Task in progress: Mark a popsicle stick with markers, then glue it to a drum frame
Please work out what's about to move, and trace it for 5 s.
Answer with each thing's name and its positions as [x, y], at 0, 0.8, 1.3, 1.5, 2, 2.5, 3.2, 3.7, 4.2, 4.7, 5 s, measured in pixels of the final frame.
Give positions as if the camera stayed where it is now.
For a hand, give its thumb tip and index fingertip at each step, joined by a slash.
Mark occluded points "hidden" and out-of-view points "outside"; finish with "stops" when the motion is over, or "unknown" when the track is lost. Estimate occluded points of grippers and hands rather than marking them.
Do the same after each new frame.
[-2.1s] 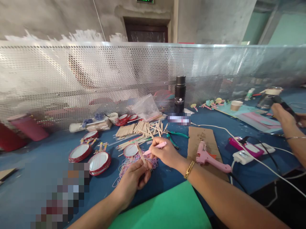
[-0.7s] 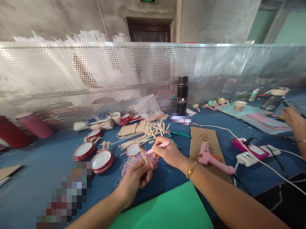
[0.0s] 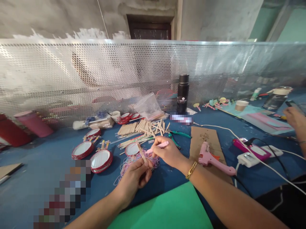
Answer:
right hand: [153, 148]/[154, 153] [151, 140]/[150, 145] [152, 141]/[155, 147] [153, 138]/[156, 146] [153, 141]/[152, 143] [154, 147]/[157, 149] stops

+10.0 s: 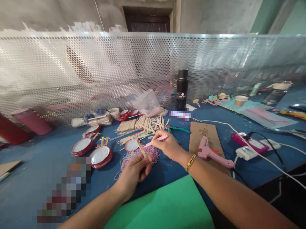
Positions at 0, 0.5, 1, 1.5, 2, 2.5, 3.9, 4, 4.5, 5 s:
wooden popsicle stick: [142, 149] [142, 150] [142, 149] [142, 150] [142, 149] [142, 149] [143, 152] [142, 152] [141, 156] [135, 163]
pale pink marker: [155, 141] [154, 143] [156, 141] [154, 142] [156, 140] [156, 141] [153, 146] [152, 146] [166, 131] [150, 134]
left hand: [152, 156]/[152, 161] [152, 156]/[152, 162] [151, 156]/[152, 162] [152, 156]/[152, 162] [152, 156]/[152, 161] [152, 156]/[152, 162] [136, 144]/[137, 141] [137, 143]/[138, 142] [137, 143]/[134, 149] [137, 145]/[137, 146]
right hand: [152, 143]/[154, 144] [152, 143]/[154, 145] [152, 143]/[154, 144] [152, 143]/[154, 145] [153, 142]/[155, 144] [152, 142]/[155, 144] [146, 149]/[144, 143] [143, 153]/[141, 146] [161, 130]/[158, 129] [153, 140]/[147, 138]

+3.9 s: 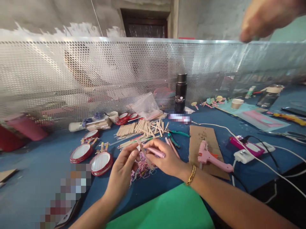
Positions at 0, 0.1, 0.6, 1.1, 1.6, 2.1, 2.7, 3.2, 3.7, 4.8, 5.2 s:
wooden popsicle stick: [145, 158] [145, 158] [143, 162] [137, 169] [132, 174] [134, 179] [129, 175] hidden hidden hidden hidden
pale pink marker: [155, 151] [154, 152] [167, 135] [150, 138] [151, 137] [150, 148] [151, 151] [149, 149] [151, 149] [153, 149] [153, 149]
left hand: [138, 150]/[138, 146] [139, 149]/[140, 148] [139, 149]/[136, 155] [139, 151]/[139, 152] [140, 153]/[137, 156] [144, 153]/[144, 160] [135, 148]/[134, 149] [136, 148]/[137, 146] [138, 150]/[137, 150] [139, 153]/[138, 151] [139, 154]/[139, 153]
right hand: [148, 154]/[146, 149] [145, 159]/[143, 152] [162, 135]/[159, 134] [154, 144]/[148, 142] [153, 140]/[149, 136] [143, 157]/[142, 155] [149, 153]/[145, 151] [147, 150]/[144, 150] [149, 148]/[145, 149] stops

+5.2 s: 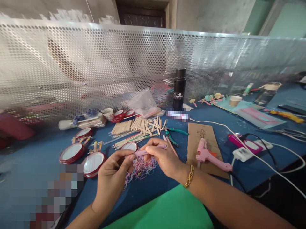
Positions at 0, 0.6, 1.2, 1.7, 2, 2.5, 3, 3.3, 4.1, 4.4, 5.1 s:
wooden popsicle stick: hidden hidden [128, 177] [126, 170] [127, 170] [135, 153] [133, 154] [132, 156] [138, 157] [138, 158] [141, 163]
pink hot glue gun: [209, 156] [209, 156] [209, 156] [209, 156] [209, 156] [209, 156] [209, 156] [209, 156] [206, 153] [210, 144] [171, 175]
left hand: [135, 155]/[134, 154] [140, 152]/[142, 150] [126, 146]/[129, 150] [116, 149]/[118, 150] [119, 149]/[122, 149] [115, 145]/[121, 143] [117, 142]/[124, 146] [123, 142]/[125, 142] [129, 144]/[129, 143] [130, 145]/[130, 143] [132, 147]/[133, 147]
right hand: [146, 148]/[143, 151] [146, 147]/[144, 151] [151, 161]/[154, 152] [133, 178]/[138, 185] [133, 182]/[135, 185] [140, 165]/[145, 169] [140, 168]/[144, 171] [139, 169]/[142, 171] [208, 157]/[213, 157] [211, 150]/[212, 151] [176, 182]/[165, 189]

